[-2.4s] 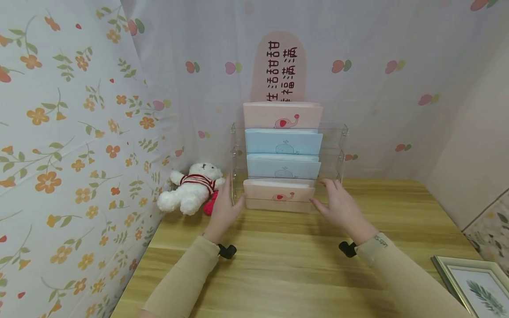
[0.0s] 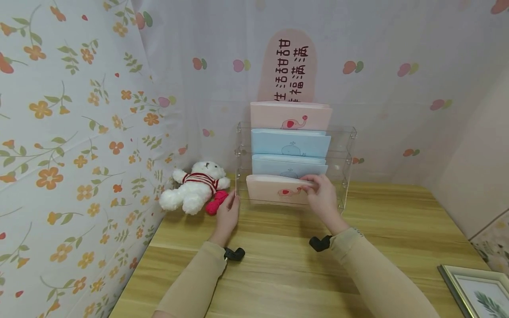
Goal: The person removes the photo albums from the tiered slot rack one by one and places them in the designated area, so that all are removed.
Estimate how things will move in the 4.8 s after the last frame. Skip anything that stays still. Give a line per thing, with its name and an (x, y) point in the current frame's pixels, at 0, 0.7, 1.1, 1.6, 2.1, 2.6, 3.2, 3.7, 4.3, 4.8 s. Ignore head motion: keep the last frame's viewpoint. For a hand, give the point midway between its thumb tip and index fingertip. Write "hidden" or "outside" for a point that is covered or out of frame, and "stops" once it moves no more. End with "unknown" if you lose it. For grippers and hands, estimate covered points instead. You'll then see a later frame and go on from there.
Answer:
pink elephant photo album: (282, 191) (279, 203) (285, 220) (286, 227) (286, 226) (285, 227) (282, 229) (281, 234) stops
right hand: (305, 184) (306, 192) (309, 204) (308, 210) (307, 211) (306, 211) (301, 213) (301, 219) (319, 180) (323, 165)

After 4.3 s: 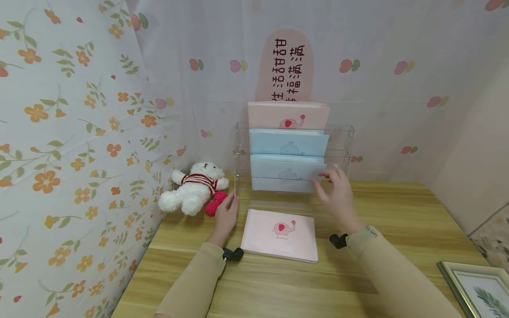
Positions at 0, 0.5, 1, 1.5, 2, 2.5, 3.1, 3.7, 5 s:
blue whale photo album: (287, 174) (287, 174) (287, 174) (287, 173) (286, 174) (285, 171) (284, 166) (284, 193) (283, 264)
right hand: (318, 179) (321, 164) (308, 160) (304, 164) (305, 166) (306, 164) (309, 159) (310, 186) (304, 248)

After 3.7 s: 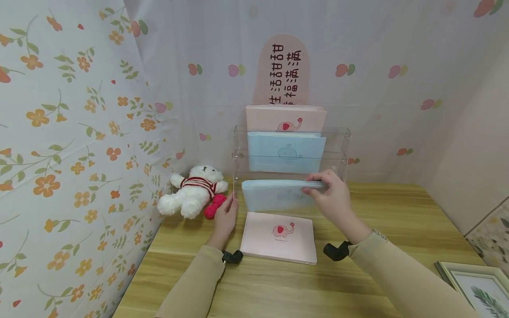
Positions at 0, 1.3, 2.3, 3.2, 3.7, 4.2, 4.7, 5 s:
blue whale photo album: (282, 195) (282, 266) (286, 285) stops
right hand: (308, 187) (302, 249) (305, 266) (303, 271) (303, 272) (304, 274) (303, 228) (315, 182)

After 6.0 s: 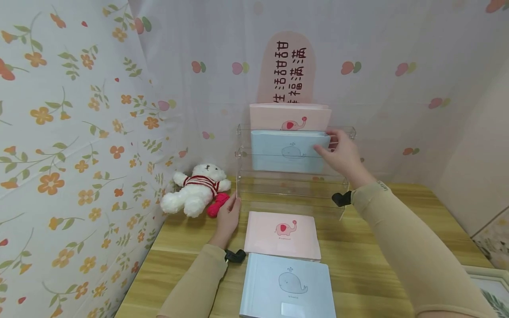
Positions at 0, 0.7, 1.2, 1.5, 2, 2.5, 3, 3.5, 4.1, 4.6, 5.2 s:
blue whale photo album: (289, 152) (289, 152) (288, 151) (287, 151) (287, 151) (287, 147) (301, 141) (315, 170) (334, 208) (342, 230) (364, 239)
right hand: (324, 139) (313, 137) (310, 141) (311, 143) (311, 144) (315, 137) (333, 131) (349, 159) (364, 194) (369, 214) (388, 220)

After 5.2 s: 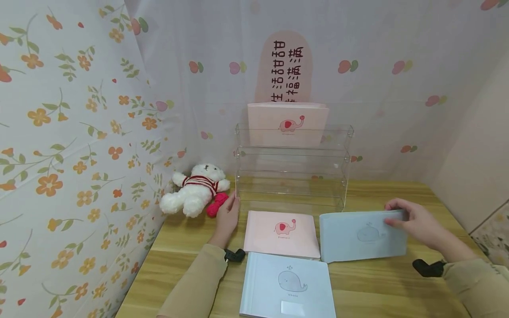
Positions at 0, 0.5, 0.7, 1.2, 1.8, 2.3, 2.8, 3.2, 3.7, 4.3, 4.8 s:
pink elephant photo album: (287, 125) (287, 125) (287, 125) (287, 125) (287, 125) (287, 125) (287, 125) (287, 125) (283, 124) (281, 125) (285, 113)
right hand: (386, 217) (388, 217) (386, 217) (377, 220) (374, 221) (368, 168) (339, 124) (321, 106) (311, 106) (310, 113) (320, 103)

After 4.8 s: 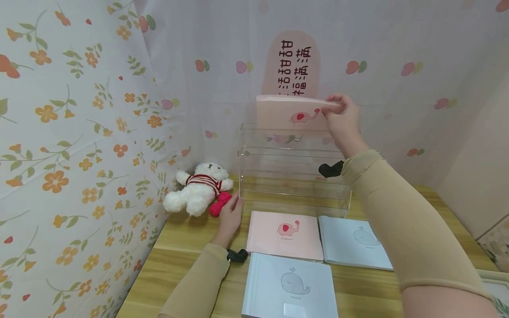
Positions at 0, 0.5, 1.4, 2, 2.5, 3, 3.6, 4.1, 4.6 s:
pink elephant photo album: (296, 114) (311, 121) (333, 196) (353, 235) (374, 270) (387, 287) (385, 291) (384, 292) (386, 296)
right hand: (327, 104) (346, 106) (371, 181) (388, 222) (409, 249) (418, 263) (404, 264) (399, 266) (398, 273)

